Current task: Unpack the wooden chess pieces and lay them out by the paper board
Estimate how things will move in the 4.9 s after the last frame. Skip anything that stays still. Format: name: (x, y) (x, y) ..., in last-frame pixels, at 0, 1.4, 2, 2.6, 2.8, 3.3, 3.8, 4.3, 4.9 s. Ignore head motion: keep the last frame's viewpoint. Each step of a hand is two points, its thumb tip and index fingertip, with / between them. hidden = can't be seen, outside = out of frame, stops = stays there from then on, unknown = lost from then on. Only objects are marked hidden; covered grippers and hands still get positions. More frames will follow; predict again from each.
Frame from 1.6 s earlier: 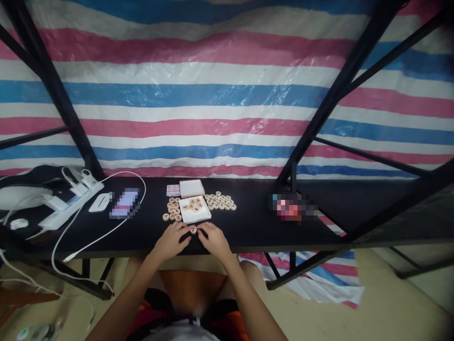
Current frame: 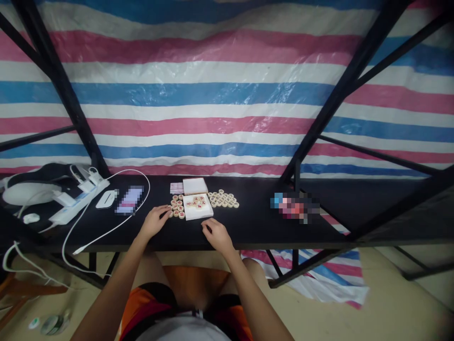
round wooden chess piece, red character: hidden (196, 201) (200, 222) stops
left hand: (170, 212)/(172, 210) (188, 223)/(193, 224) (192, 223)/(195, 224) (192, 227)/(197, 222) (193, 227)/(197, 224) (197, 228)/(198, 225) (196, 228)/(196, 225) (197, 227)/(197, 225) (196, 228)/(194, 227)
right hand: (205, 226)/(201, 226) (200, 205)/(197, 204) (201, 225)/(198, 222) (198, 227)/(196, 225) (198, 226)/(196, 226) (200, 229)/(195, 221) (201, 229)/(197, 224) stops

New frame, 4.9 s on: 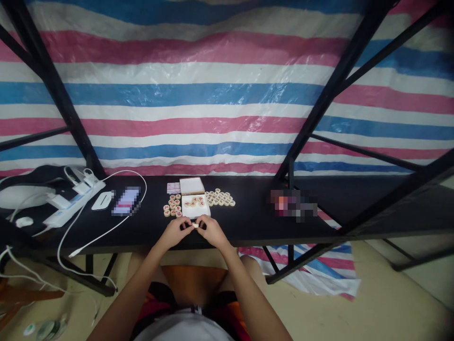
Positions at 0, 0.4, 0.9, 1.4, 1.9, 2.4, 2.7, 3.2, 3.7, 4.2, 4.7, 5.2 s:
round wooden chess piece, red character: (195, 224) (196, 226) (168, 205) stops
round wooden chess piece, red character: hidden hidden hidden (187, 203) (184, 199) (176, 190) (166, 195) stops
round wooden chess piece, red character: hidden hidden hidden hidden hidden hidden hidden hidden (195, 203) (193, 203) (196, 202) (181, 198)
left hand: (193, 227)/(191, 227) (194, 227)/(194, 225) (174, 209)/(174, 206) (169, 201)/(169, 201) (184, 199)/(184, 200) (177, 193)/(178, 191) (168, 195)/(168, 196) (167, 195)/(168, 197) (167, 193)/(168, 192) (194, 205)/(193, 205) (199, 205)/(195, 203) (182, 198)/(181, 199)

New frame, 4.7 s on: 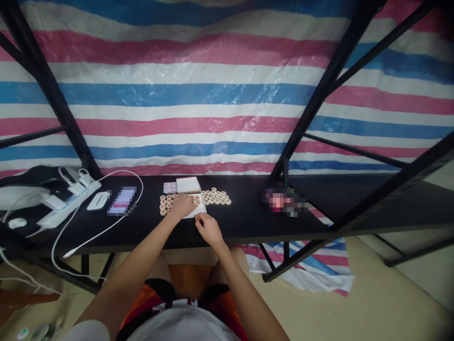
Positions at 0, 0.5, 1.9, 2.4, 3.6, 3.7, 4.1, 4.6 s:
round wooden chess piece, red character: (192, 201) (177, 197) (162, 222) (158, 214) stops
round wooden chess piece, red character: hidden hidden (197, 198) (191, 224) (157, 206) stops
left hand: (195, 204)/(191, 202) (178, 197)/(177, 198) (164, 216)/(169, 215) (183, 229)/(189, 221) (157, 204)/(157, 205) (158, 207)/(158, 205) (159, 215)/(159, 207) (172, 209)/(174, 207)
right hand: (199, 220)/(195, 221) (198, 220)/(194, 221) (194, 202)/(194, 202) (198, 225)/(191, 220) (197, 199)/(193, 197) stops

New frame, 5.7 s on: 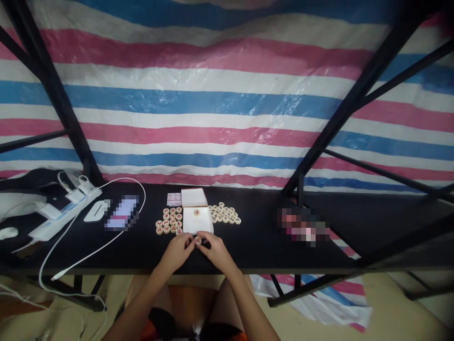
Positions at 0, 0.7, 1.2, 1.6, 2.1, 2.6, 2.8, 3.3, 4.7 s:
round wooden chess piece, red character: (198, 242) (196, 243) (160, 211) (159, 216) stops
round wooden chess piece, red character: (196, 212) (196, 212) (196, 212) (196, 212) (195, 214) (201, 227) (201, 240) (198, 246) (161, 211)
left hand: (194, 241)/(194, 245) (196, 248)/(197, 243) (160, 215)/(160, 211) (157, 214)/(157, 215) (161, 213)/(161, 214) (160, 214)/(161, 213) (157, 212)/(157, 211) (200, 243)/(202, 246) (169, 223)/(172, 222)
right hand: (199, 246)/(195, 235) (203, 247)/(198, 239) (202, 244)/(197, 239) (204, 233)/(199, 232) (196, 215)/(196, 212) (200, 229)/(200, 223) (202, 241)/(198, 232) (195, 251)/(193, 239) (229, 200)/(226, 199)

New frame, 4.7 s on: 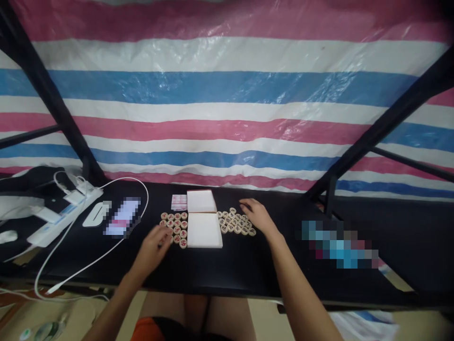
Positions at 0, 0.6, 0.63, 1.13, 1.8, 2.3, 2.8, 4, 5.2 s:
folded paper chessboard with red lines: (179, 202) (179, 202) (179, 202) (179, 202) (179, 203) (179, 198) (168, 195) (202, 235) (204, 242)
left hand: (171, 238)/(176, 234) (189, 270)/(196, 270) (188, 270)/(195, 270) (187, 270)/(192, 271) (176, 221)/(180, 216) (182, 206)/(175, 202) (169, 198)/(167, 191) (206, 259)/(206, 254) (202, 255)/(203, 252)
right hand: (243, 208)/(239, 206) (252, 248)/(249, 239) (252, 249)/(248, 239) (257, 257)/(253, 249) (255, 256)/(249, 251) (256, 255)/(250, 249) (256, 256)/(250, 250) (209, 260)/(207, 254) (253, 243)/(250, 236)

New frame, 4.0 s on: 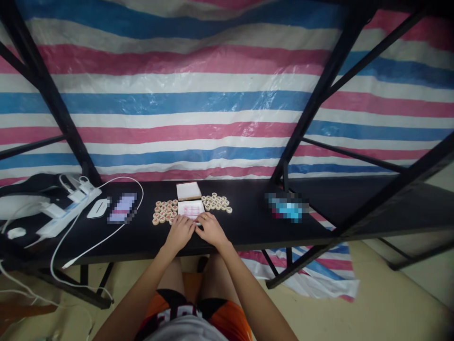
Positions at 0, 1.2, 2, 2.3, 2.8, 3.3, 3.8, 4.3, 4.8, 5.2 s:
round wooden chess piece, dark character: (229, 209) (227, 209) (197, 201) stops
round wooden chess piece, dark character: hidden hidden hidden hidden (223, 209) (211, 212) (200, 207) stops
right hand: (196, 226)/(194, 223) (229, 212)/(226, 209) (198, 206)/(197, 206) (202, 202)/(201, 202) (224, 212)/(222, 210) (210, 211)/(208, 210) (202, 208)/(200, 208) (218, 215)/(218, 211) (219, 215)/(216, 211) (215, 213)/(212, 212)

